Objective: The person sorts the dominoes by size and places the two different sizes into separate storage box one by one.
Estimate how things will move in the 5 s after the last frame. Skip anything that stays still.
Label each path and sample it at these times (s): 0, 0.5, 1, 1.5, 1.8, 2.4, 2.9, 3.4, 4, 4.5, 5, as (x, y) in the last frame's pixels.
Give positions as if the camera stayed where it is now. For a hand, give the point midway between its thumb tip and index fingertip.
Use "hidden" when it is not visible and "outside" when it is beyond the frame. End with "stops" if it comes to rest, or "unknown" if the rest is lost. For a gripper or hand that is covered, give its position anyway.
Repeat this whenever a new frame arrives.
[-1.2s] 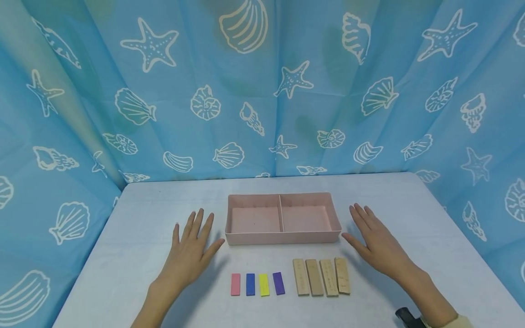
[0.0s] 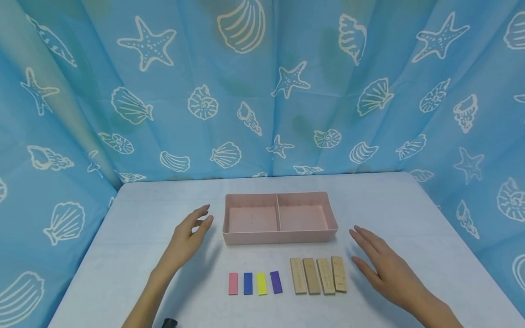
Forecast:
large wooden domino: (339, 274) (339, 274) (339, 274) (339, 274) (339, 274) (339, 274) (339, 275) (339, 274) (340, 275) (343, 272) (345, 263)
left hand: (217, 209) (219, 210) (222, 212) (229, 212) (231, 212) stops
right hand: (350, 241) (342, 260) (335, 269) (335, 272) (335, 271) (335, 275) (335, 275) (335, 275) (337, 278) (340, 275) (343, 267)

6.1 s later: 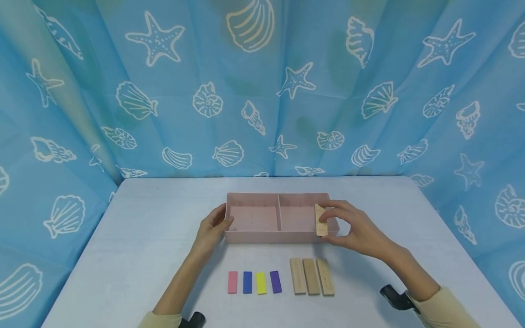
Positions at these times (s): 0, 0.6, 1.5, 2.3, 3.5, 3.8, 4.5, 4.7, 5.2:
large wooden domino: (321, 220) (299, 210) (289, 213) (285, 219) stops
right hand: (324, 229) (302, 217) (291, 219) (286, 220) (284, 221) (284, 220) (305, 211) (315, 214) (327, 238)

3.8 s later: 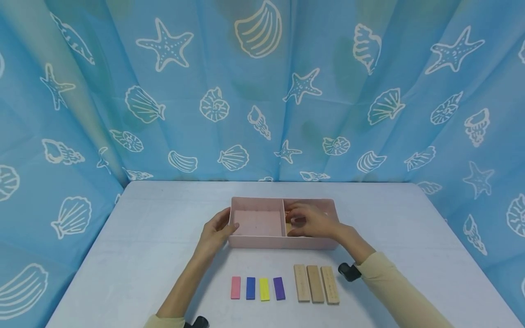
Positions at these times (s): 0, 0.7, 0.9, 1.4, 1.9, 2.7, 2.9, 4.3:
right hand: (289, 225) (310, 216) (320, 220) (332, 244) (333, 275) (330, 289) (330, 289) (335, 284)

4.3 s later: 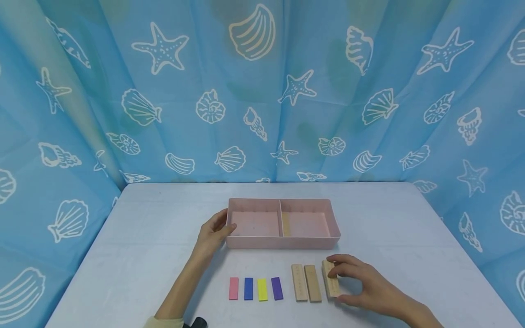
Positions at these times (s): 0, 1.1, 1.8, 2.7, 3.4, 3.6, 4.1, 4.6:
large wooden domino: (331, 279) (333, 237) (316, 216) (296, 224) stops
right hand: (332, 283) (334, 245) (316, 222) (299, 226) (296, 227) (295, 227) (295, 227) (299, 218)

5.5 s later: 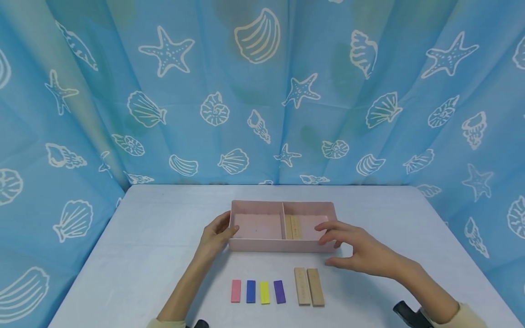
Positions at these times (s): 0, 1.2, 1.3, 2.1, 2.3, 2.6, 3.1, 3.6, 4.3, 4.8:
large darker wooden domino: (316, 287) (316, 287) (316, 287) (316, 287) (316, 287) (317, 288) (321, 289) (324, 280) (327, 252) (320, 232)
right hand: (321, 252) (318, 294) (318, 294) (317, 292) (317, 293) (318, 292) (321, 293) (325, 284) (330, 260) (322, 238)

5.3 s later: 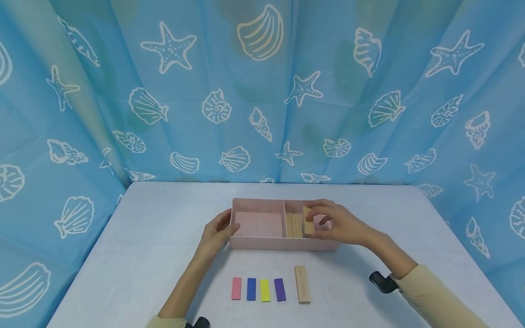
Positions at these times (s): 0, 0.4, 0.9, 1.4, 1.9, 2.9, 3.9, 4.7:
large darker wooden domino: (309, 220) (299, 222) (292, 224) stops
right hand: (310, 226) (301, 227) (294, 228) (291, 228) (292, 228) (293, 228) (311, 231) (311, 274)

